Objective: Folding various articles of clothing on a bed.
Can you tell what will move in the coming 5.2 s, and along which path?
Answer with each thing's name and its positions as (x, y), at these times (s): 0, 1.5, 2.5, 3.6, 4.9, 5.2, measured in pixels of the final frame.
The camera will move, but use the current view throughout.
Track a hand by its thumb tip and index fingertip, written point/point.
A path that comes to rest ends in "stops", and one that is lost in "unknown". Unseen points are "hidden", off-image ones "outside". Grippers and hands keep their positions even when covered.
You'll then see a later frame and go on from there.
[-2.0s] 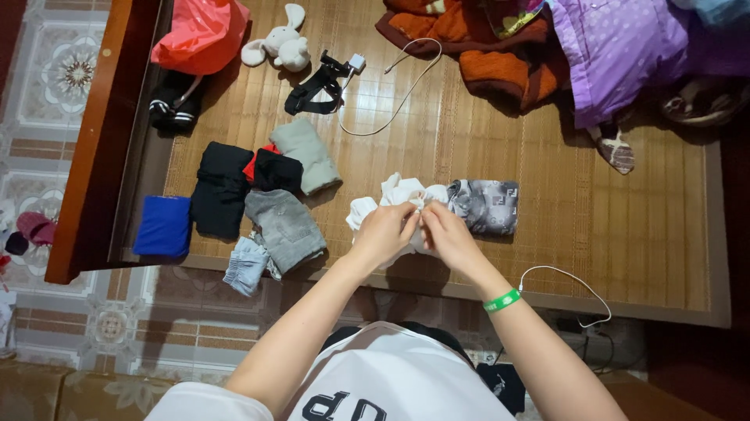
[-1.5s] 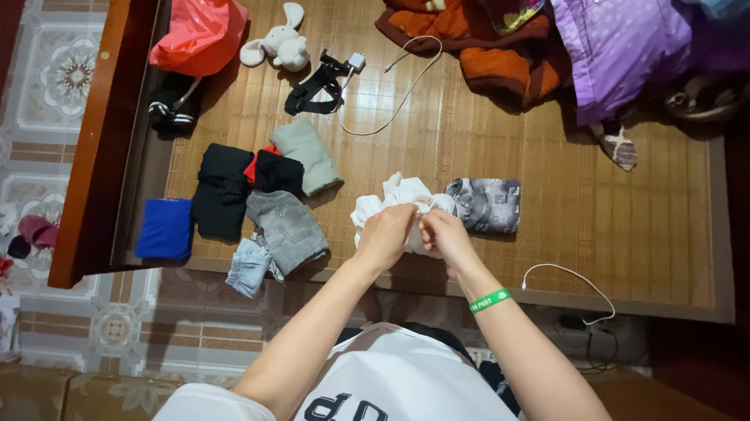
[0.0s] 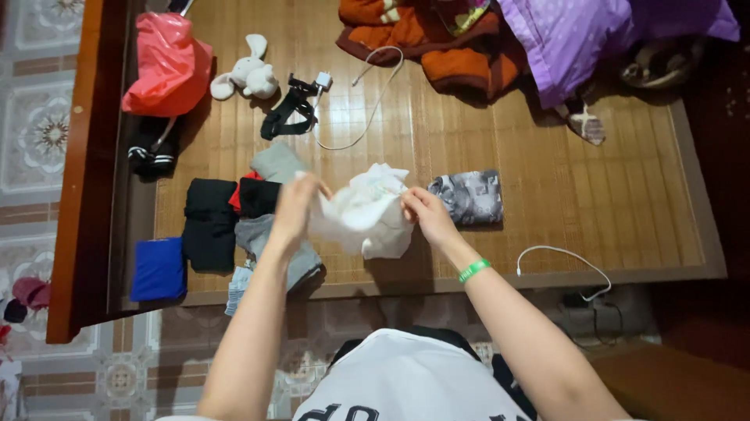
white blouse: (369, 213) (367, 200) (386, 213) (387, 219) (391, 239) (393, 233)
left hand: (310, 175)/(321, 191) (358, 163)/(360, 165) (378, 211)/(366, 173) (369, 194)/(364, 172) (390, 210)/(409, 214) (378, 205)/(384, 212)
right hand: (403, 197)/(402, 210) (415, 223)/(417, 234) (413, 205)/(398, 202) (415, 201)/(400, 189) (464, 196)/(436, 224) (438, 203)/(435, 199)

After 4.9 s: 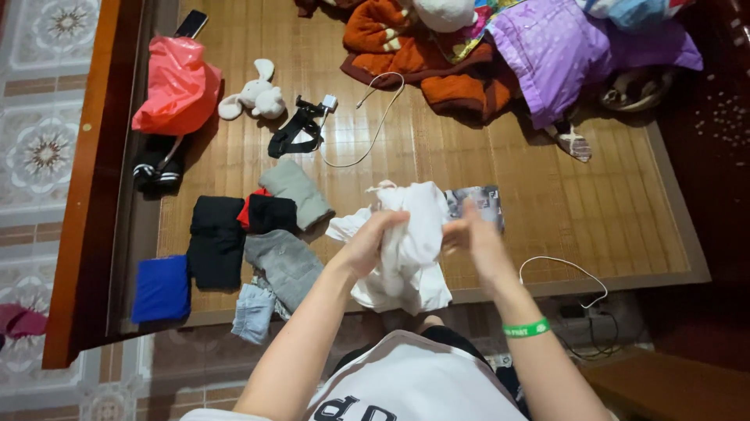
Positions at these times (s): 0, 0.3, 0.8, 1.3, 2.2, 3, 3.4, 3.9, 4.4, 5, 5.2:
white blouse: (404, 243) (406, 237) (405, 223) (389, 220) (406, 206) (409, 206) (425, 184) (393, 217) (413, 234) (389, 209) (405, 197)
left hand: (404, 215)/(420, 220) (389, 212)/(394, 219) (342, 180)/(363, 179) (389, 202)/(385, 167) (414, 178)/(419, 155) (360, 172)/(361, 146) (408, 211)/(384, 151) (384, 178)/(380, 157) (423, 233)/(442, 211) (339, 175)/(357, 174) (310, 162)/(323, 148)
right hand: (473, 201)/(446, 229) (453, 206)/(449, 203) (484, 204)/(497, 190) (403, 183)/(398, 180) (432, 186)/(424, 157) (426, 192)/(430, 169) (441, 149)/(444, 135) (396, 234)/(407, 211) (425, 191)/(415, 179) (477, 155)/(468, 165) (498, 134)/(486, 133)

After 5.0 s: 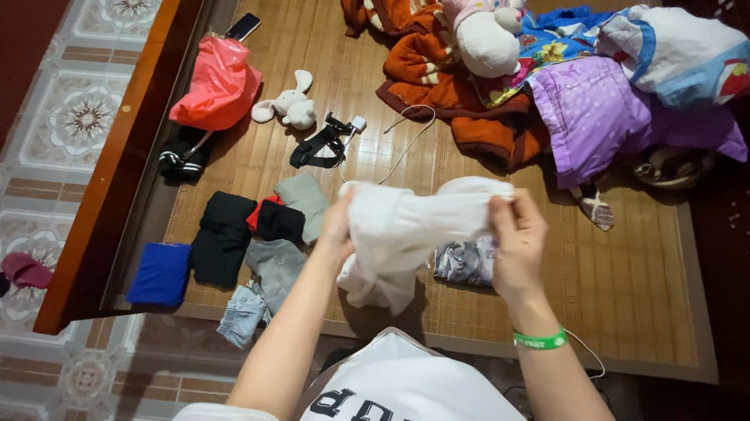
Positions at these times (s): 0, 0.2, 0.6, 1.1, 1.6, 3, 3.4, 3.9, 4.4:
white blouse: (401, 234) (418, 226) (451, 212) (409, 243) (420, 237) (384, 218) (442, 225) (480, 224) (424, 242)
left hand: (358, 192)/(376, 194) (334, 175)/(348, 164) (406, 229)/(407, 225) (416, 195)/(431, 196) (366, 181)/(352, 160) (243, 132)/(267, 126) (415, 224)/(419, 214) (444, 282)/(442, 244) (431, 194)/(447, 191)
right hand: (495, 199)/(485, 206) (517, 183)/(507, 180) (579, 160)/(562, 151) (432, 252)/(432, 235) (477, 204)/(442, 200) (488, 243)/(480, 239) (465, 227)/(459, 214) (540, 184)/(524, 169) (453, 251)/(453, 208)

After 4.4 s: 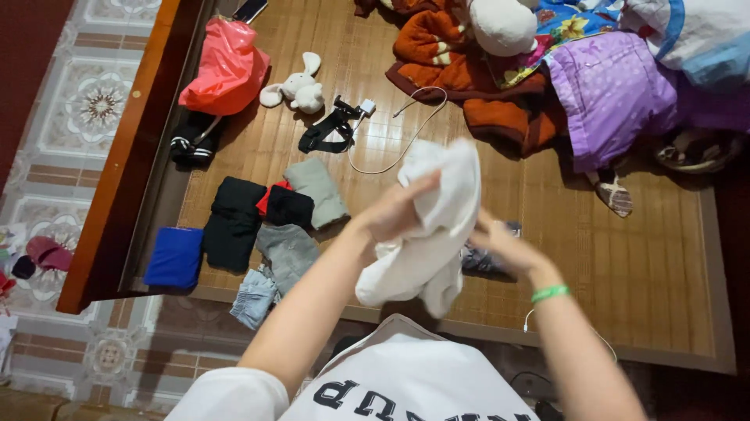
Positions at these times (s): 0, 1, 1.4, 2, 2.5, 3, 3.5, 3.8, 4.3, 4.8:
white blouse: (428, 228) (467, 192) (441, 240) (402, 235) (400, 210) (387, 236) (425, 247) (446, 250) (417, 235) (415, 239)
left hand: (435, 179)/(452, 176) (413, 234)/(406, 186) (406, 180)/(436, 181) (376, 154)/(400, 165) (370, 148)/(403, 151) (353, 148)/(371, 159) (420, 216)/(417, 223) (439, 213)/(434, 221) (438, 208)/(426, 213) (431, 200)/(421, 201)
right hand: (457, 238)/(458, 194) (519, 140)/(494, 136) (491, 169)/(489, 152) (436, 229)/(417, 228) (440, 215)/(443, 202) (443, 232)/(435, 238) (453, 226)/(434, 218) (449, 231)/(438, 221) (444, 225)/(432, 222) (437, 216)/(421, 214)

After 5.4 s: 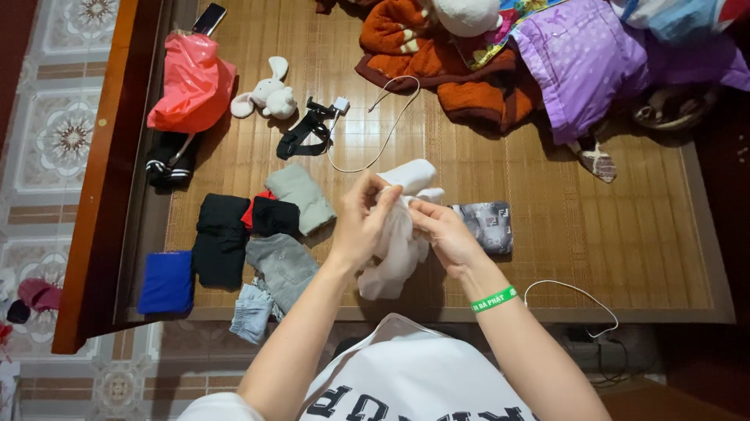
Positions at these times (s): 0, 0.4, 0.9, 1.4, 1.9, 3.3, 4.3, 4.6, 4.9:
white blouse: (398, 234) (383, 227) (372, 222) (362, 221) (391, 241) (399, 230) (379, 201) (385, 229) (398, 244)
left hand: (398, 191)/(389, 196) (363, 173)/(356, 184) (324, 169)/(315, 175) (299, 161)/(288, 169) (384, 235)/(380, 209) (379, 175)/(381, 168) (348, 206)/(351, 194) (358, 259)/(365, 249) (379, 230)/(364, 190)
right hand: (412, 211)/(400, 211) (418, 227)/(411, 229) (422, 231)/(416, 232) (415, 230)/(409, 232) (422, 221)/(416, 223) (429, 230)/(426, 234) (407, 204)/(413, 192) (411, 211)/(400, 207) (412, 229)/(403, 209)

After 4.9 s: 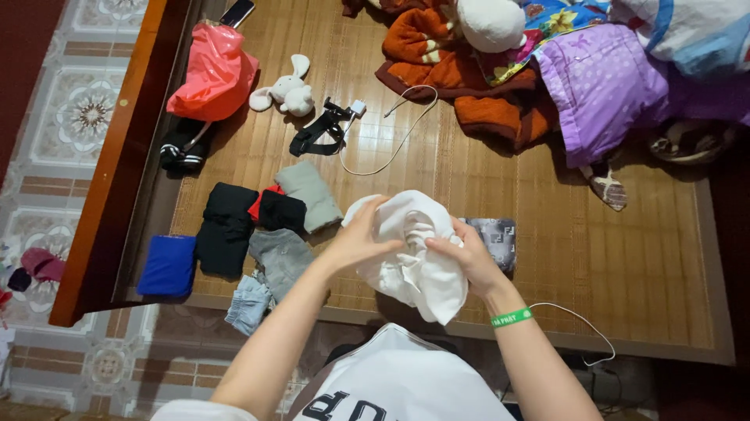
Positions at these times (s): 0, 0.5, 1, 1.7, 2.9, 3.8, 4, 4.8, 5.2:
white blouse: (412, 255) (421, 234) (422, 243) (429, 246) (428, 262) (442, 78) (409, 141) (398, 233) (394, 212)
left hand: (394, 239)/(382, 198) (355, 184)/(358, 190) (376, 235)/(372, 217) (367, 256)/(373, 237) (268, 185)/(280, 172) (343, 3)/outside (319, 156)/(320, 127) (348, 243)/(348, 238) (367, 206)/(362, 194)
right hand: (429, 243)/(421, 221) (480, 243)/(477, 204) (515, 215)/(507, 211) (505, 201)/(498, 206) (578, 269)/(572, 270) (599, 34)/(599, 46) (535, 199)/(532, 193) (448, 234)/(447, 231) (427, 220)/(458, 208)

